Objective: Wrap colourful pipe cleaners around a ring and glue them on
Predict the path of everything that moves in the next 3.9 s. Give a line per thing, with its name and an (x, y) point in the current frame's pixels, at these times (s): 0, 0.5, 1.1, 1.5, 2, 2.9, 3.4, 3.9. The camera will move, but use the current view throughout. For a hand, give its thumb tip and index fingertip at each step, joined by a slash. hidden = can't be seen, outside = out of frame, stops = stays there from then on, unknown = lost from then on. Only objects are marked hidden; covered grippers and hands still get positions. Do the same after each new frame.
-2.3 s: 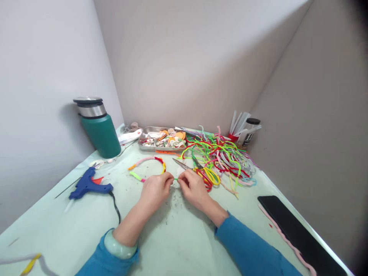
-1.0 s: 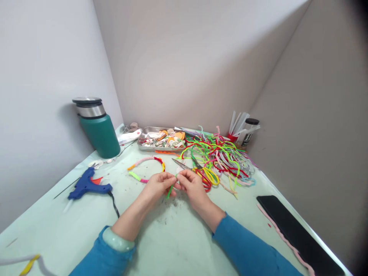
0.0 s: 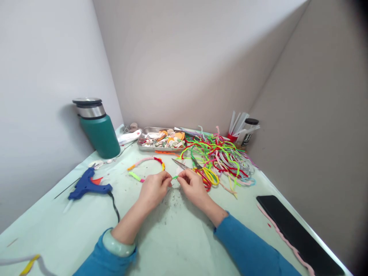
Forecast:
right hand: (180, 178)/(180, 181) (178, 174)/(177, 173) (179, 181)/(178, 182) (177, 176)/(178, 179) (178, 180)/(176, 179) (178, 178)/(179, 181) (181, 173)/(178, 171) (177, 181)/(177, 183)

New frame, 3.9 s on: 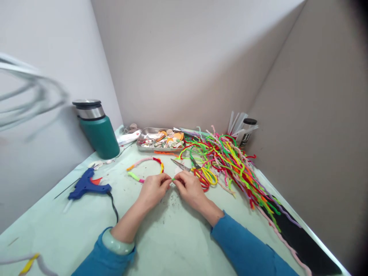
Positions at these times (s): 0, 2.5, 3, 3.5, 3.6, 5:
small green pipe cleaner coil: (173, 180) hidden (178, 191) hidden hidden (174, 180)
bunch of bare silver hoops: (32, 94) (139, 158) (145, 160) (149, 161) (148, 157) (246, 160)
right hand: (176, 181)/(175, 183) (140, 147)/(141, 138) unknown

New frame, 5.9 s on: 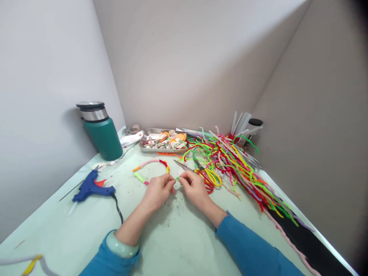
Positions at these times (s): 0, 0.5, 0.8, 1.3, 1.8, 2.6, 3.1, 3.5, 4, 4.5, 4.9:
left hand: (176, 182)/(175, 188) (176, 179)/(174, 183) (174, 181)/(174, 187) (179, 182)/(177, 191) (175, 182)/(173, 190) (178, 180)/(176, 187) (172, 182)/(173, 187) (172, 179)/(172, 185) (174, 175)/(173, 179) (176, 177)/(173, 177) (174, 176)/(171, 178)
right hand: (180, 179)/(180, 182) (182, 173)/(178, 169) (179, 182)/(177, 182) (178, 176)/(179, 179) (182, 177)/(178, 172) (178, 175)/(177, 179) (178, 181)/(176, 180) (177, 180)/(177, 183) (177, 177)/(176, 179) stops

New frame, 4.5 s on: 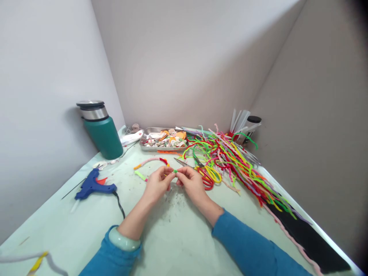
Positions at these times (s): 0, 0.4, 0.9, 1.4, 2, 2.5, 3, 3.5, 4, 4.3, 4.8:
small green pipe cleaner coil: (175, 172) (173, 174) (173, 173) (175, 174) (178, 184) (174, 174) (174, 175) (175, 174) (176, 176) stops
left hand: (176, 173)/(174, 173) (174, 173)/(171, 175) (177, 174)/(174, 179) (176, 176)/(174, 180) (181, 186)/(177, 190) (177, 176)/(173, 180) (177, 177)/(174, 181) (176, 176)/(175, 179) (178, 176)/(176, 182) stops
right hand: (177, 173)/(177, 174) (176, 174)/(175, 173) (177, 174)/(177, 175) (180, 173)/(178, 172) (180, 184)/(181, 187) (179, 175)/(177, 175) (180, 177)/(175, 178) (180, 176)/(178, 178) (180, 179)/(177, 178) (180, 178)/(178, 179) (181, 179)/(179, 181)

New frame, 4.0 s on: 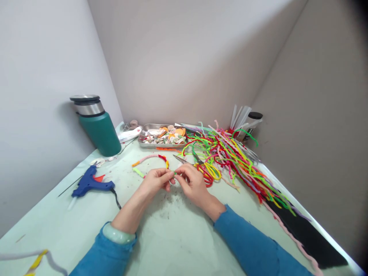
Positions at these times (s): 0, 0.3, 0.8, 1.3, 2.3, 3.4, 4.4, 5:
small green pipe cleaner coil: (175, 173) (175, 173) (175, 174) (175, 170) (176, 172) (163, 183) (118, 160) (122, 161)
blue hot glue gun: (90, 182) (90, 182) (90, 182) (90, 182) (90, 182) (90, 182) (151, 152) (148, 164)
left hand: (177, 173)/(174, 179) (176, 173)/(173, 181) (177, 174)/(173, 181) (175, 169)/(175, 179) (175, 169)/(175, 177) (164, 180)/(162, 189) (118, 161)/(118, 163) (122, 162)/(122, 163)

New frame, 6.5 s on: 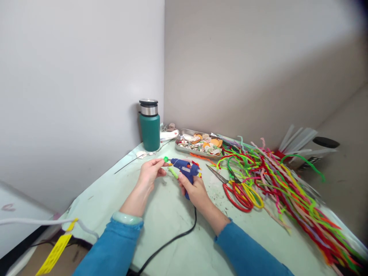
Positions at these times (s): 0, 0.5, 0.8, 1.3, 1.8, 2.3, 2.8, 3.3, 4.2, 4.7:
small green pipe cleaner coil: (166, 159) (165, 159) (167, 160) (166, 159) (166, 159) (166, 159) (166, 160) (167, 160) (120, 141) (175, 155)
blue hot glue gun: (187, 169) (186, 170) (185, 170) (185, 170) (185, 170) (185, 169) (187, 169) (185, 169) (132, 170) (132, 168)
left hand: (167, 160)/(165, 161) (166, 160)/(165, 160) (168, 161)/(166, 162) (167, 161)/(165, 161) (166, 160)/(165, 161) (166, 160)/(164, 161) (167, 160)/(166, 162) (168, 160)/(166, 161) (117, 144)/(119, 144) (175, 157)/(174, 157)
right hand: (180, 176)/(180, 188) (179, 176)/(182, 191) (179, 176)/(183, 192) (179, 176)/(183, 192) (179, 176)/(182, 191) (179, 175)/(182, 191) (180, 175)/(179, 187) (179, 176)/(178, 185) (138, 178)/(145, 171) (198, 168)/(193, 167)

